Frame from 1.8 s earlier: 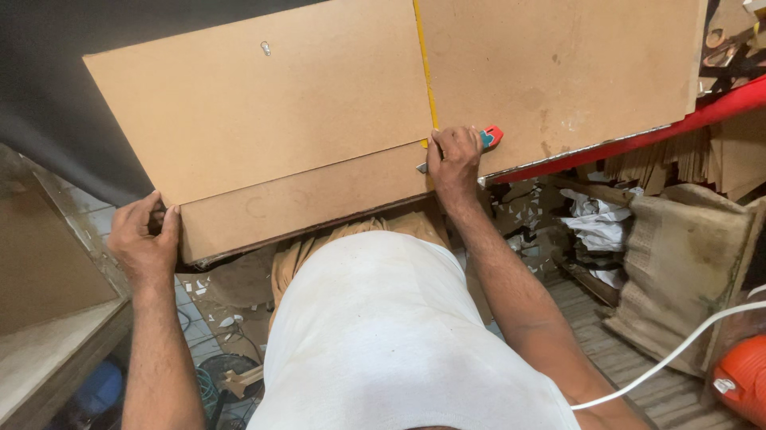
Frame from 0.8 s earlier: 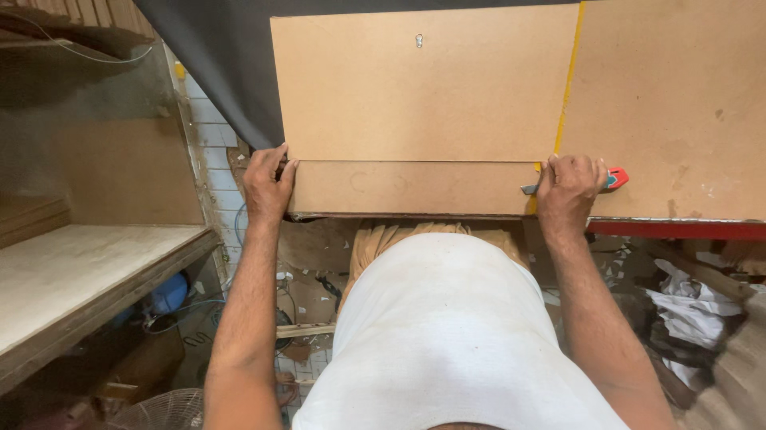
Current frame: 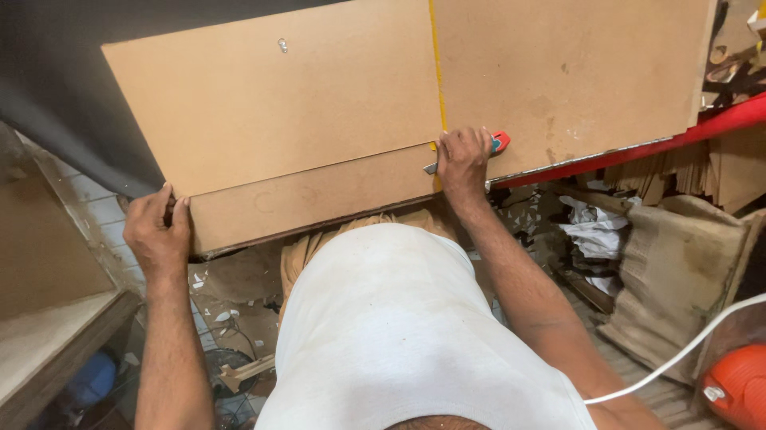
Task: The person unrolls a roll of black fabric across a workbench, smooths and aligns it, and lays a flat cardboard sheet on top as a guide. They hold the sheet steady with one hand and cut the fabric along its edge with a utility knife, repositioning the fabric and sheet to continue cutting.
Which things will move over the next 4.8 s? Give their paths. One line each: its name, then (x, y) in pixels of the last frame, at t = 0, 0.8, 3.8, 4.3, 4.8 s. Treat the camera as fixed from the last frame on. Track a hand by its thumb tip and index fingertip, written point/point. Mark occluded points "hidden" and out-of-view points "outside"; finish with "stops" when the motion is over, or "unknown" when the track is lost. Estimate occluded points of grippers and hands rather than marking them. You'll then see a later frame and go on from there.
rectangular cardboard template sheet: (287, 96) (291, 92) hidden (289, 115) (270, 116)
teal and red utility knife: (473, 152) (469, 152) outside outside (430, 108)
right hand: (438, 144)/(442, 139) (434, 140)/(438, 139) outside outside (424, 114)/(417, 91)

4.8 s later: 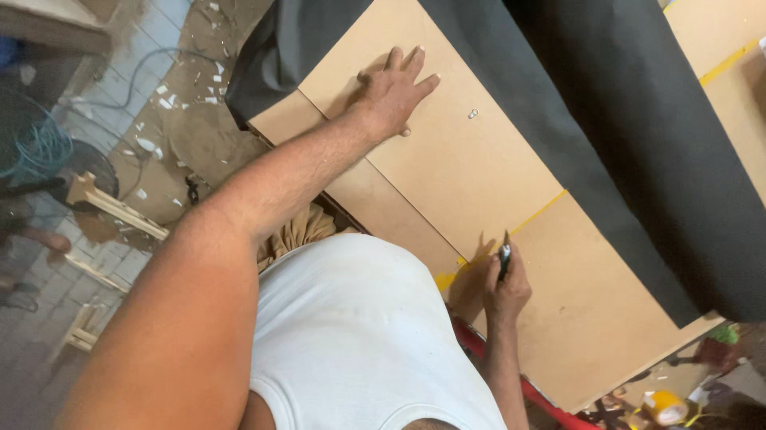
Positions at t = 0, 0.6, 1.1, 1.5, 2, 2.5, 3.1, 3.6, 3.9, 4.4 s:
rectangular cardboard template sheet: (431, 143) (441, 132) (436, 125) (435, 124) (434, 132) (425, 147) (440, 144) (444, 140) (447, 146) (461, 153)
teal and red utility knife: (505, 257) (345, 135) outside (380, 2) (363, 18) (287, 106) (289, 129) (425, 228) (525, 265) (530, 305)
left hand: (399, 136)/(437, 72) (400, 77)/(431, 70) (387, 64)/(440, 72) (384, 64)/(440, 71) (386, 66)/(441, 75) (381, 69)/(426, 76) (414, 82)/(442, 81) (402, 67)/(433, 69) (386, 71)/(419, 21) (380, 76)/(398, 21)
right hand: (498, 255)/(512, 241) (335, 121)/(354, 108) outside outside (349, 4)/outside (283, 101)/(311, 93) (272, 129)/(304, 115) (408, 223)/(440, 232) (504, 265)/(532, 274) (507, 247)/(511, 257)

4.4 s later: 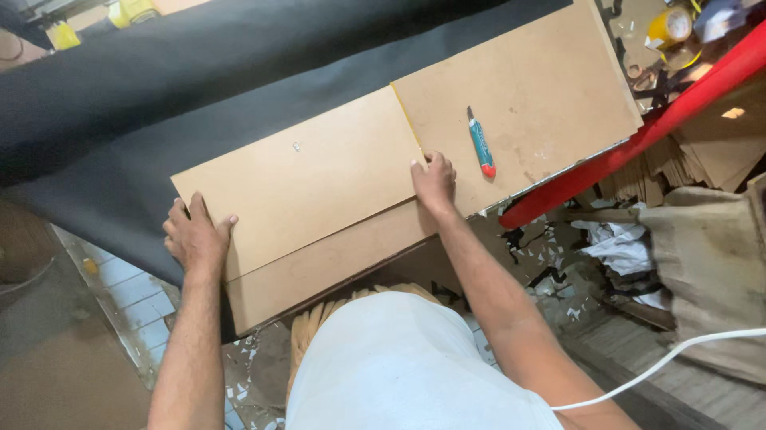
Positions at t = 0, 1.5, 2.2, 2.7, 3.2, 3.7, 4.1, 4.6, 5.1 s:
rectangular cardboard template sheet: (305, 179) (347, 219) stops
rectangular black fabric piece: hidden (592, 282) (720, 328) (759, 230) outside outside stops
left hand: (235, 222)/(197, 196) (563, 238)/(575, 218) (708, 248)/(708, 236) (747, 224)/(744, 209) outside (677, 197)/(666, 186) (488, 268)/(480, 256) (397, 335)/(392, 317) (343, 364)/(342, 356)
right hand: (411, 159)/(423, 157) outside outside outside outside outside (713, 219)/(718, 214) (628, 254)/(632, 241) (548, 317)/(549, 302)

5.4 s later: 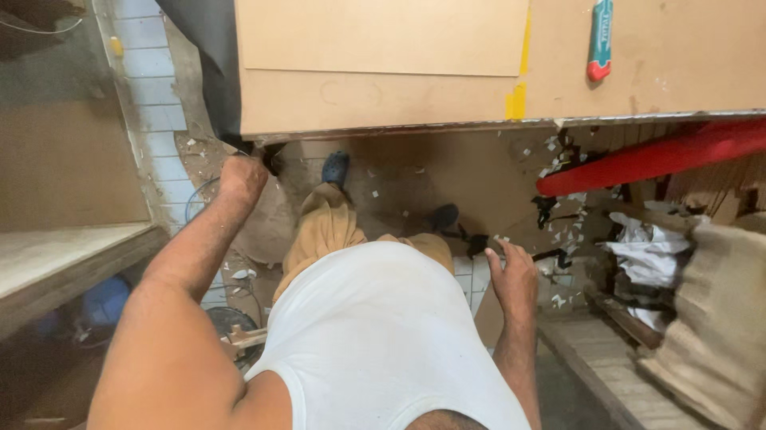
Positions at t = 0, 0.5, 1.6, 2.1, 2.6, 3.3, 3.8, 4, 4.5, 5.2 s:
roll of black fabric: (215, 66) (155, 23) outside outside outside outside outside outside outside outside
left hand: (259, 181)/(262, 173) (189, 185)/(204, 150) unknown
right hand: (487, 252)/(498, 240) (267, 231)/(265, 170) (292, 133)/(248, 107) (448, 102)/(393, 77) outside outside (754, 19)/outside outside (734, 67)/(764, 33) (733, 58)/(743, 55)

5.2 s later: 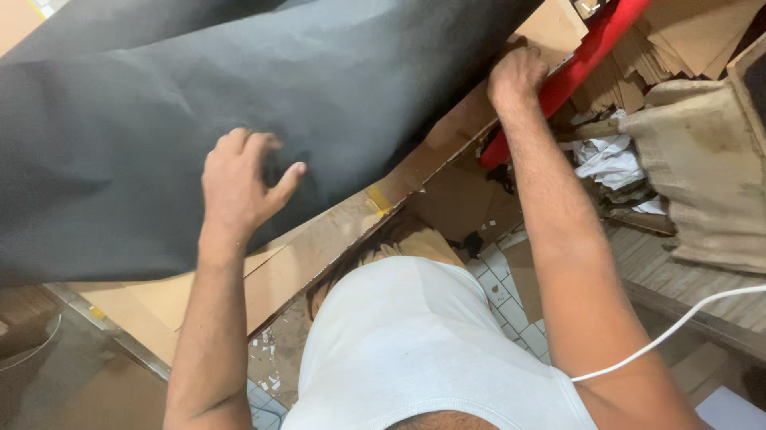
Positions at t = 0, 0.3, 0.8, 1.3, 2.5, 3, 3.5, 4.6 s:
rectangular cardboard template sheet: (156, 302) (156, 302) (156, 302) (156, 302) (395, 257) (349, 82) (380, 77) (380, 77)
teal and red utility knife: hidden hidden hidden (419, 157) (582, 155) (585, 28) (524, 38) (560, 32)
roll of black fabric: (233, 113) (262, 111) (285, 131) (269, 142) (269, 142) (269, 142) (200, 165) (243, 173)
left hand: (298, 172)/(272, 150) (296, 108)/(267, 71) (226, 78)/(178, 48) (331, 259)/(301, 235) (371, 348)/(374, 326) (443, 130)/(460, 95) (196, 231)/(193, 256) (283, 239)/(264, 222)
right hand: (502, 62)/(508, 52) (522, 49)/(521, 29) (407, 148)/(425, 135) (421, 172)/(429, 153) (554, 167)/(548, 177) (539, 72)/(537, 37) (515, 60)/(527, 50) (540, 52)/(554, 47)

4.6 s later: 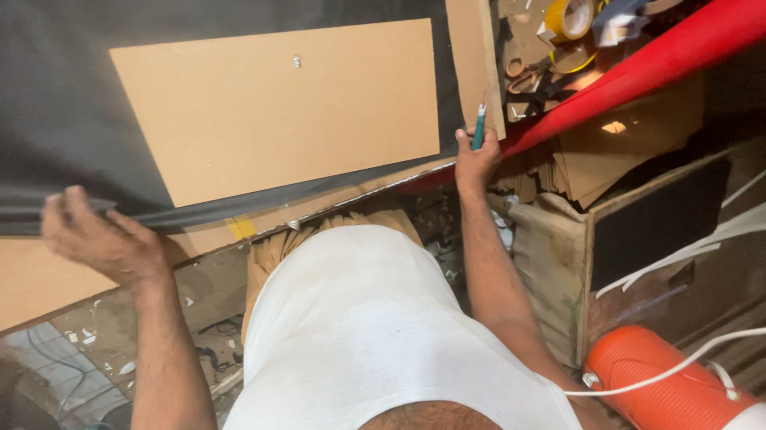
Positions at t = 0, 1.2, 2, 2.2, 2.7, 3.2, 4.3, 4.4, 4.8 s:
rectangular cardboard template sheet: (287, 113) (325, 120) (337, 115) (340, 115) (331, 119) (329, 121) (324, 117) stops
teal and red utility knife: (480, 125) (459, 152) (464, 149) (464, 150) (468, 154) (465, 160) stops
roll of black fabric: (78, 119) (155, 153) stops
left hand: (107, 221)/(78, 200) (230, 224)/(197, 203) (222, 224)/(199, 192) (222, 224)/(204, 190) (225, 222)/(204, 193) (232, 223)/(206, 195) stops
right hand: (461, 131)/(473, 133) (466, 155)/(461, 140) (456, 149)/(460, 141) (455, 151)/(460, 141) (462, 152)/(463, 144) (462, 152)/(463, 146) (460, 157)/(458, 145) stops

